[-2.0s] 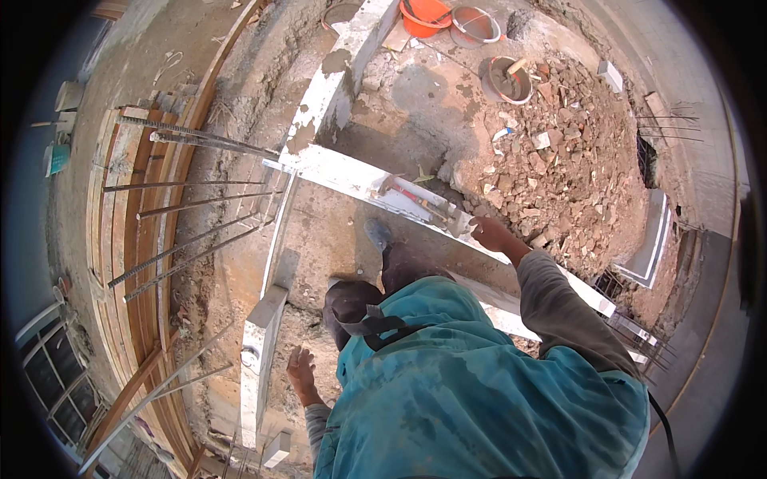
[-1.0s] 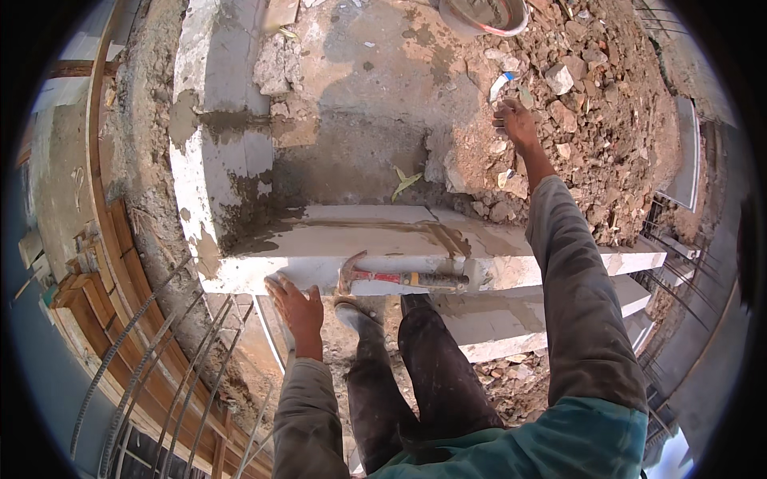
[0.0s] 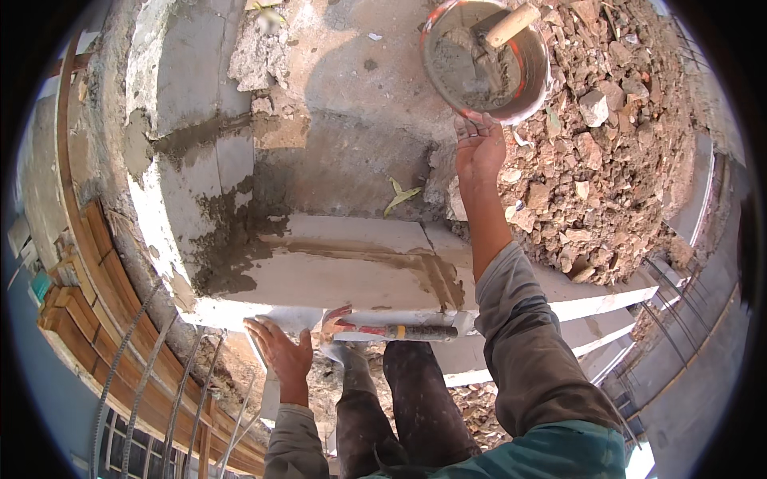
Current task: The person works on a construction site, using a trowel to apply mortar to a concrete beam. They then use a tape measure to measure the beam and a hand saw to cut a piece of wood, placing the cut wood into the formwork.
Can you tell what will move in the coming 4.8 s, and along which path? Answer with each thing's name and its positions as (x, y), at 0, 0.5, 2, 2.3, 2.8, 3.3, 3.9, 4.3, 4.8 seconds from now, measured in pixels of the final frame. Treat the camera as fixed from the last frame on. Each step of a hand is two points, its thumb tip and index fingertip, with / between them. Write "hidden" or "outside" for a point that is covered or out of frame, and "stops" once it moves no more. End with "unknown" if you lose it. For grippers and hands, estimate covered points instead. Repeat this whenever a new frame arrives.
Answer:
wooden-handled masonry trowel: (491, 38) (471, 25) (294, 408) (294, 395) (288, 393) (289, 393) (352, 399) (274, 334) (267, 334)
right hand: (489, 113)/(483, 108) (501, 33)/(490, 10) (313, 411)/(310, 400) (313, 397)/(310, 387) (307, 394)/(308, 385) (310, 389)/(310, 381) (393, 400)/(398, 389) (320, 331)/(317, 317) (381, 348)/(381, 320)

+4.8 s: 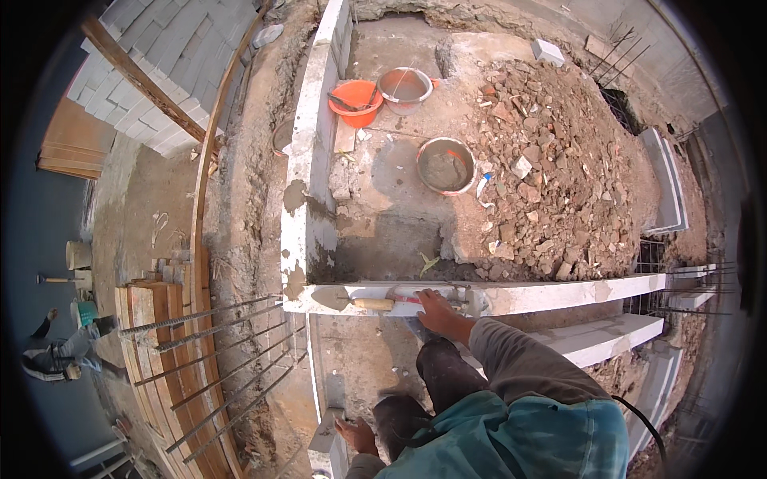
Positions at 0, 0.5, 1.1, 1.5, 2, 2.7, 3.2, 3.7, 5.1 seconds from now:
orange-handled hand saw: (434, 81) (434, 81) (434, 81) (434, 81) (434, 81) (434, 81) (429, 79) (476, 79) (331, 455)
left hand: (359, 420)/(333, 416) (319, 424)/(299, 414) (310, 396)/(296, 381) (327, 376)/(320, 358) (307, 314)/(302, 292) (313, 188)/(295, 177) (320, 178)/(299, 164) (324, 165)/(308, 158) outside
right hand: (421, 313)/(418, 293) (508, 387)/(503, 376) (509, 395)/(507, 381) (541, 382)/(543, 367) (507, 419)/(508, 411) (513, 167)/(514, 164) (434, 92)/(429, 82) (482, 85)/(480, 82) (363, 448)/(341, 436)

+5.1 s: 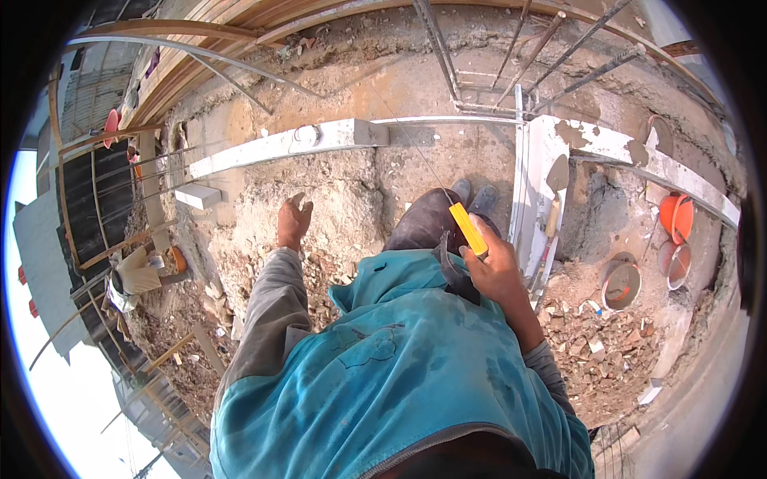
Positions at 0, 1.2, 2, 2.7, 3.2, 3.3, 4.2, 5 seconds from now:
orange-handled hand saw: (453, 206) (361, 148) (372, 148) (374, 157) (378, 142) (377, 151) (381, 140) (369, 150)
left hand: (311, 201)/(303, 192) (356, 129)/(353, 127) (349, 124)/(348, 124) (344, 120)/(342, 122) (345, 117)/(342, 120) (341, 118)/(340, 122) (335, 119)/(332, 122) (344, 120)/(345, 120)
right hand: (470, 248)/(477, 216) (351, 201)/(365, 183) (362, 199)/(373, 181) (367, 208)/(377, 191) (369, 191)/(377, 171) (369, 200)/(380, 181) (373, 180)/(383, 165) (366, 198)/(376, 180)

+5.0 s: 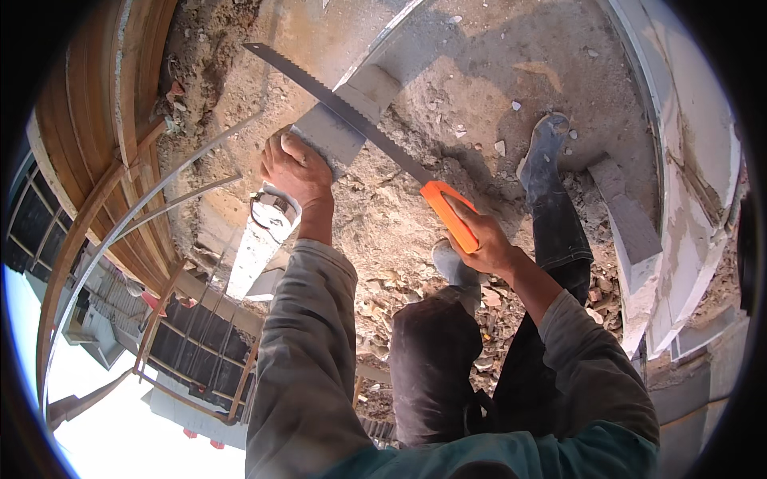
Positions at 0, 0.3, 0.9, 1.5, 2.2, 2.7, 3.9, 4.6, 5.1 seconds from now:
orange-handled hand saw: (381, 140) (380, 118) (388, 155) (402, 148) (390, 135) (403, 111) (399, 140) (376, 165) (443, 181)
left hand: (288, 134)/(293, 127) (294, 132)/(297, 124) (303, 130)/(295, 119) (313, 134)/(300, 120) (303, 142)/(291, 127) (298, 142)/(289, 126) (314, 140)/(308, 126) (307, 143)/(294, 131) (297, 143)/(283, 132)
right hand: (448, 221)/(442, 182) (439, 201)/(433, 163) (458, 259)/(456, 218) (453, 241)/(453, 198) (449, 215)/(444, 180) (460, 191)/(456, 156) (456, 239)/(454, 196) (440, 281)/(442, 232) (478, 294)/(486, 256)

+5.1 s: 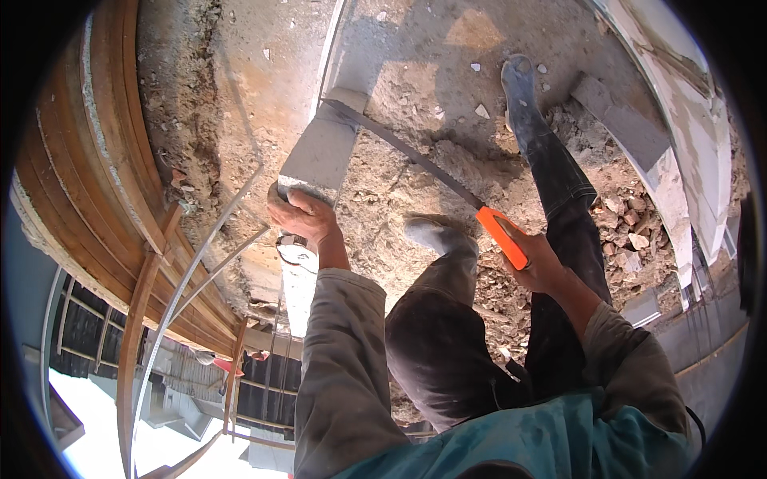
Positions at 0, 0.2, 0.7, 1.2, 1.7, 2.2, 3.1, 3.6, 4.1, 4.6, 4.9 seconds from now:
orange-handled hand saw: (431, 168) (424, 148) (456, 153) (273, 64) (272, 85) (437, 96) hidden hidden hidden hidden hidden
left hand: (291, 189)/(277, 184) (292, 189)/(278, 184) (299, 189)/(282, 182) (310, 176)/(290, 171) (310, 175)/(294, 169) (318, 175)/(298, 169) (266, 174)/(260, 159) (367, 293)/(362, 285) (484, 392)/(472, 382) (520, 356)/(509, 339) (487, 324)/(478, 306)
right hand: (505, 258)/(497, 220) (501, 218)/(488, 187) (526, 221)/(517, 188) outside/(300, 18) (273, 27)/(266, 43) (630, 246)/(592, 142) unknown

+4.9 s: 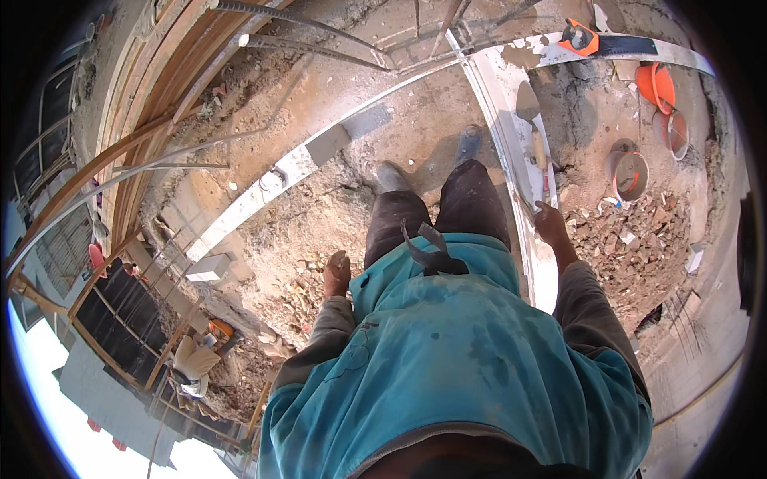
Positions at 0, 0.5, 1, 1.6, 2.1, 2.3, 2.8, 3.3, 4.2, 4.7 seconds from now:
wooden-handled masonry trowel: (533, 123) (533, 123) (533, 123) (461, 143) (388, 113) (376, 103) (383, 150) (408, 124) (401, 153) (276, 187)
left hand: (345, 258)/(343, 253) (307, 235)/(306, 228) (361, 237)/(357, 229) (416, 200)/(410, 191) (411, 189)/(406, 183) (410, 187)/(405, 181) (408, 188)/(406, 181) (409, 187)/(408, 181) (406, 208)/(401, 201) (393, 272)/(389, 269)
right hand: (536, 217)/(534, 202) (509, 242)/(510, 227) (528, 182)/(536, 168) (475, 153)/(481, 145) (401, 125)/(401, 113) (390, 117)/(391, 106) (407, 150)/(402, 141) (425, 139)/(426, 129) (426, 169)/(424, 157) (300, 190)/(291, 179)

